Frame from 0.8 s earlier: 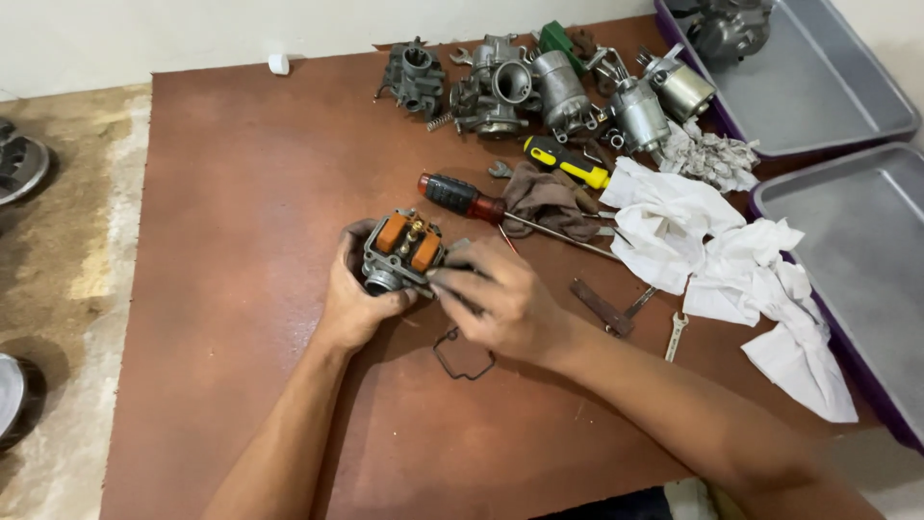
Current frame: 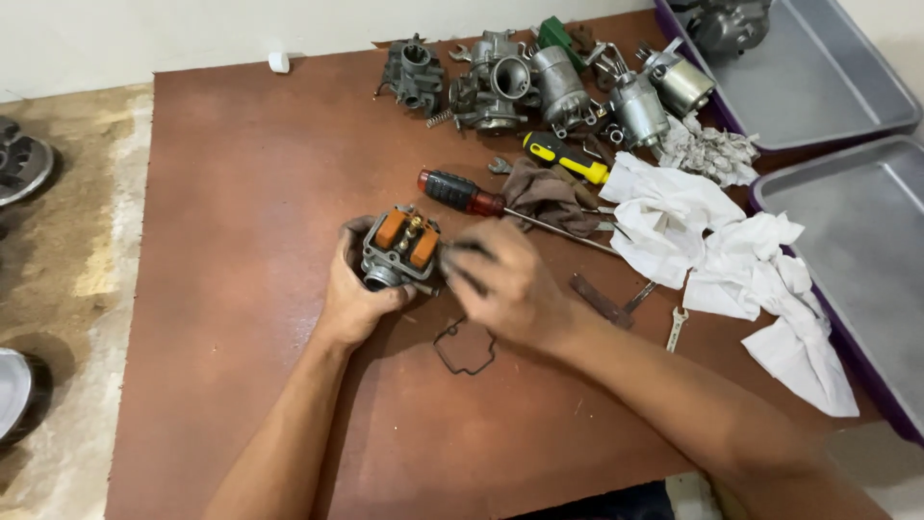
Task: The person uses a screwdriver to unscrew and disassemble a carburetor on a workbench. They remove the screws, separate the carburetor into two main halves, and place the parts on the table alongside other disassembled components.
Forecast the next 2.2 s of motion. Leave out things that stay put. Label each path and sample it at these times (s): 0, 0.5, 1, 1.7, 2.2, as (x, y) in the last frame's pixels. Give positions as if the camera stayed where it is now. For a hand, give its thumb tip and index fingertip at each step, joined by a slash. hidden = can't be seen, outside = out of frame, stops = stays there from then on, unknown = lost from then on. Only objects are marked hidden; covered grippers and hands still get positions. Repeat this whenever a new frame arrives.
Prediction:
thin dark metal tool: (465, 273) (458, 300) (452, 301) (452, 301) (463, 291)
right hand: (445, 263)/(446, 256) (440, 286)/(437, 283) (435, 289)/(433, 284) (438, 290)/(435, 286) (447, 276)/(444, 274)

